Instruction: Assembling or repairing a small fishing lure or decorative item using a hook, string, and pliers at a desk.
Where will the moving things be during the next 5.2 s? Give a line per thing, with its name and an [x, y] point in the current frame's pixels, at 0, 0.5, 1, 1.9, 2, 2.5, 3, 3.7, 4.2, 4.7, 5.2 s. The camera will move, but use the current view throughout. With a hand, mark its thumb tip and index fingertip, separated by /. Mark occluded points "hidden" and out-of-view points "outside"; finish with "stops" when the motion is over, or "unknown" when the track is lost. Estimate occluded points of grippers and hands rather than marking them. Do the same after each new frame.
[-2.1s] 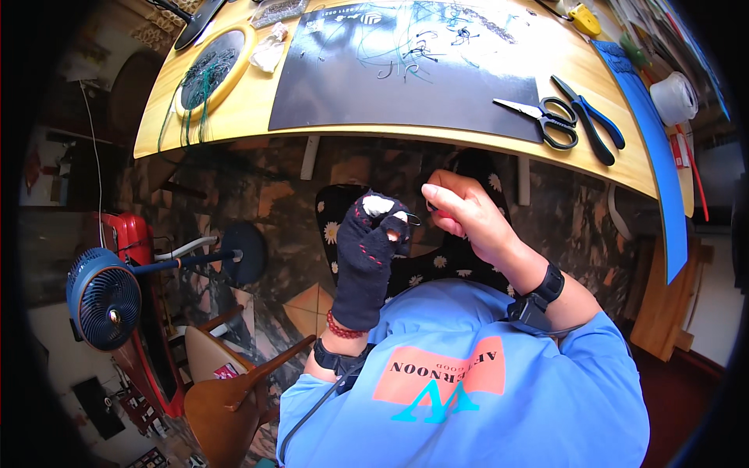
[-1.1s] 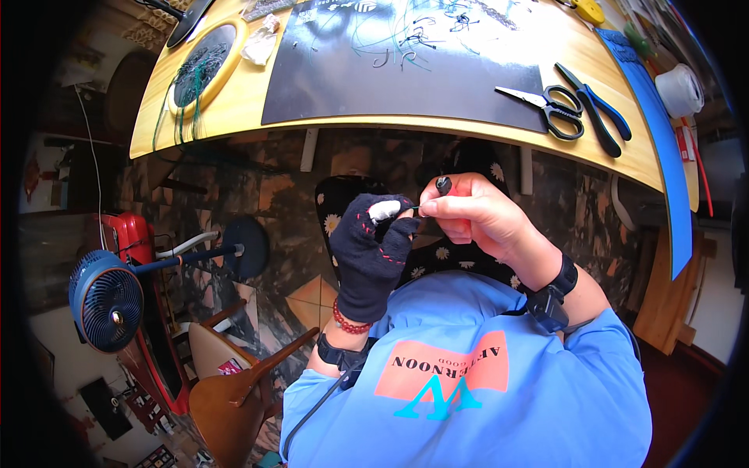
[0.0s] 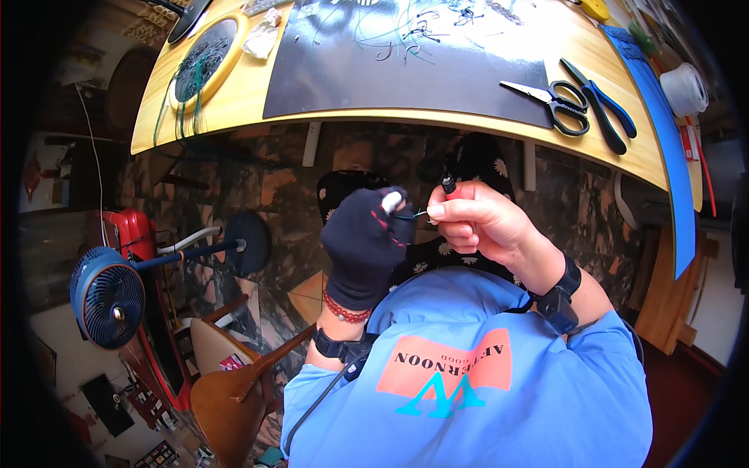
red lighter: [449, 187] [460, 192] [459, 201] [459, 202] [459, 203] [452, 204] [440, 209] [537, 54] stops
metal fishing hook: [426, 216] [424, 203] [424, 206] [425, 208] [426, 209] [425, 208] [424, 208] [416, 202] [405, 184] [461, 18] outside
left hand: [404, 205]/[400, 195] [414, 210]/[412, 205] [412, 210]/[411, 206] [405, 203]/[408, 209] [405, 204]/[406, 211] [407, 203]/[410, 208] [407, 204]/[406, 208] [397, 205]/[396, 204] [395, 188]/[391, 186] [355, 179]/[355, 172] [345, 141]/[351, 140]
right hand: [434, 209]/[441, 220] [432, 202]/[442, 207] [435, 208]/[448, 208] [451, 175]/[446, 207] [450, 175]/[447, 205] [448, 184]/[444, 202] [437, 188]/[432, 208] [515, 58]/[534, 50] [421, 193]/[434, 177] [481, 24]/[488, 13] outside

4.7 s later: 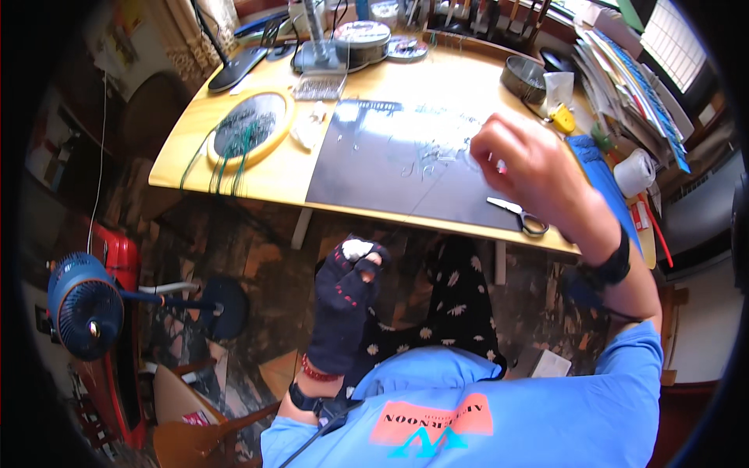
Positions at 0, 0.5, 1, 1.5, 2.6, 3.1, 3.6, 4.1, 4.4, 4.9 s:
black-handled scissors: [521, 213] [521, 213] [521, 213] [521, 213] [480, 248] [456, 248] [461, 247] [527, 202] [519, 203] [519, 203]
metal fishing hook: [473, 153] [460, 13] [443, 24] hidden hidden hidden hidden hidden hidden hidden
green fishing line: hidden hidden hidden hidden [415, 249] [416, 263] [417, 280] [419, 261] [418, 253] [412, 275]
left hand: [378, 264]/[379, 258] [372, 232]/[375, 233] [390, 243]/[388, 233] [396, 256]/[396, 248] [402, 301]/[405, 294] [405, 303]/[406, 297] [399, 300]/[403, 295] [383, 282]/[393, 285] [375, 281]/[394, 286] [396, 284]/[410, 296]
right hand: [484, 158]/[491, 152] [472, 23]/[471, 21] [453, 25]/[454, 27] [483, 27]/[477, 25] [490, 269]/[481, 248] [455, 259]/[462, 249] [469, 259]/[471, 245] [536, 214]/[539, 198] [525, 221]/[527, 219] [422, 276]/[411, 265]

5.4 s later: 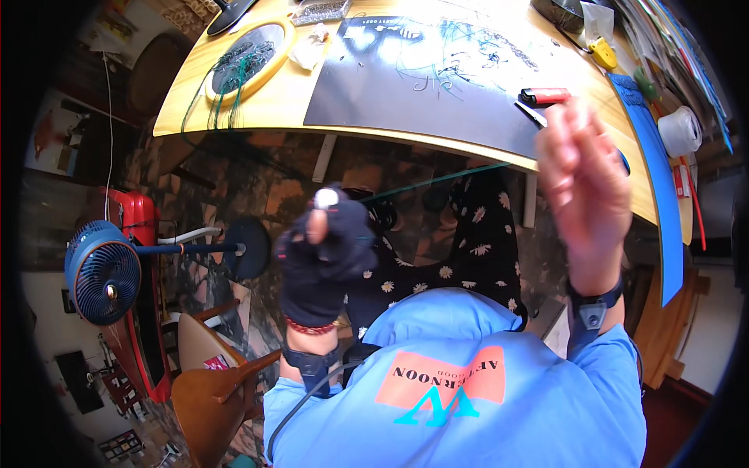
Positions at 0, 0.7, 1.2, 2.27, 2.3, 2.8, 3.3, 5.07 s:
green fishing line: [435, 179] [473, 181] [493, 183] [473, 187] [474, 187] [474, 197] [464, 198] [431, 207]
metal fishing hook: hidden hidden hidden hidden hidden [417, 103] [419, 142] [425, 204]
left hand: [318, 211]/[320, 236] [255, 174]/[249, 164] [396, 88]/[393, 77] [407, 91]/[399, 82] [408, 91]/[399, 80] [416, 108]/[413, 93] [411, 148]/[422, 127] [420, 207]/[422, 199]
right hand: [591, 124]/[575, 135] [683, 144]/[671, 133] [512, 186]/[510, 188] [494, 209]/[492, 212] [495, 210]/[492, 213] [494, 218]/[493, 223] [483, 220]/[484, 224] [442, 233]/[447, 235]

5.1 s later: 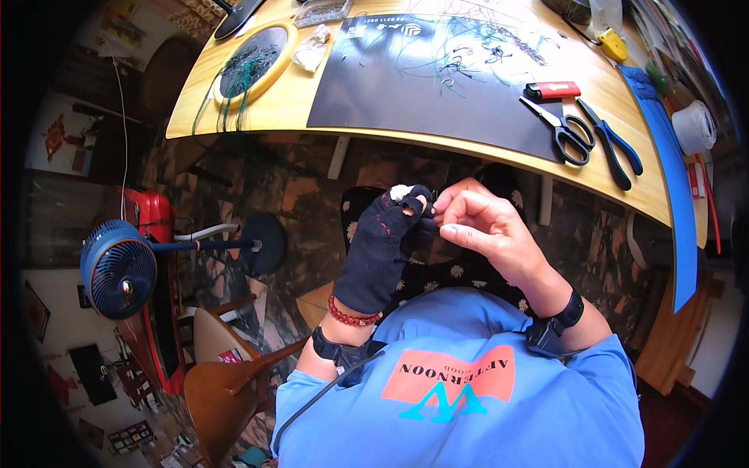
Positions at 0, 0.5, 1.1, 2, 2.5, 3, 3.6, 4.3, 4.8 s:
green fishing line: [435, 207] [434, 213] [443, 213] [437, 208] [421, 199] [434, 225] [435, 221] [431, 234] [429, 178]
metal fishing hook: [429, 204] [429, 210] [443, 215] [449, 215] [449, 216] [448, 198] [440, 214] [435, 217] [427, 203]
left hand: [424, 207]/[427, 199] [428, 214]/[429, 202] [438, 220]/[432, 213] [413, 200]/[428, 206] [382, 186]/[384, 189] [416, 218]/[418, 215] [428, 219]/[428, 211] [428, 218]/[427, 212] [415, 201]/[417, 216]
right hand: [446, 233]/[452, 235] [448, 230]/[454, 234] [453, 211]/[453, 213] [461, 211]/[465, 208] [463, 212]/[468, 211] [460, 195]/[456, 199] [447, 211]/[446, 219] [444, 213]/[444, 224] [439, 209]/[438, 203]

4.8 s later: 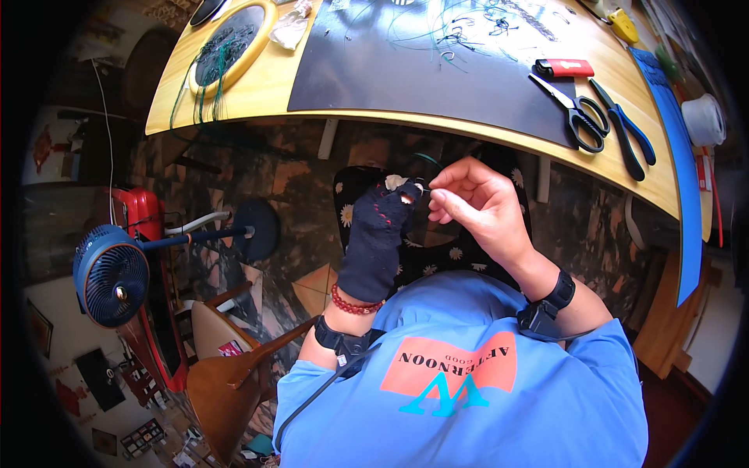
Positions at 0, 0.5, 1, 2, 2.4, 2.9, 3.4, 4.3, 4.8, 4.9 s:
green fishing line: [426, 160] [425, 151] [437, 160] [431, 208] [436, 208] [438, 210] [430, 190] [440, 194] [437, 194] [432, 193]
metal fishing hook: [425, 188] [427, 190] [427, 193] [434, 208] [439, 209] [441, 210] [446, 198] stops
left hand: [411, 186]/[414, 202] [418, 191]/[419, 195] [421, 196]/[419, 194] [431, 216]/[430, 187] [445, 220]/[431, 185] [450, 214]/[442, 181] [444, 228]/[428, 194] [420, 200]/[429, 225] [433, 206]/[446, 177] [437, 220]/[441, 181]
right hand: [439, 195]/[437, 188] [446, 182]/[441, 183] [440, 193]/[437, 195] [445, 201]/[446, 206] [448, 202]/[451, 206] [450, 203]/[452, 208] [454, 195]/[462, 195] [460, 195]/[469, 195] stops

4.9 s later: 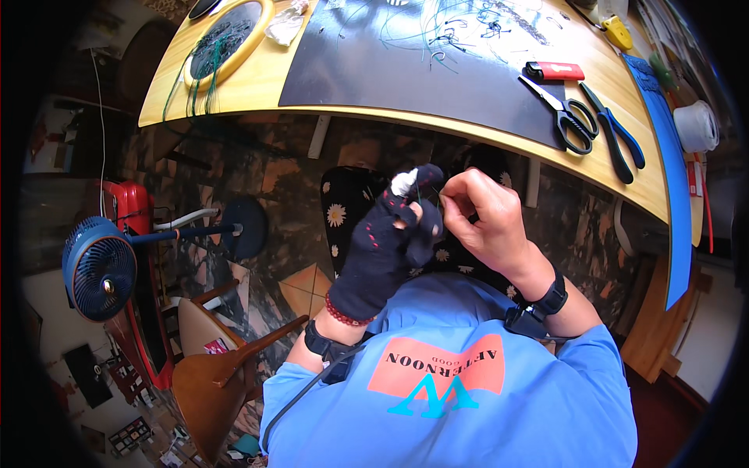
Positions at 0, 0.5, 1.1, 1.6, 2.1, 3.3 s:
green fishing line: [419, 192] [437, 209] [433, 185] [431, 195] [436, 180] [432, 198]
metal fishing hook: [438, 199] [440, 216] [448, 195] [447, 198] [443, 203] [430, 210]
left hand: [423, 219]/[429, 180] [423, 212]/[430, 207] [382, 185]/[395, 178] [429, 213]/[425, 188] [430, 209]/[422, 162] [427, 215]/[428, 164]
right hand: [446, 196]/[455, 194] [452, 211]/[458, 210] [456, 193]/[456, 198] [454, 195]/[452, 203] [452, 199]/[452, 206] [437, 206]/[441, 208]

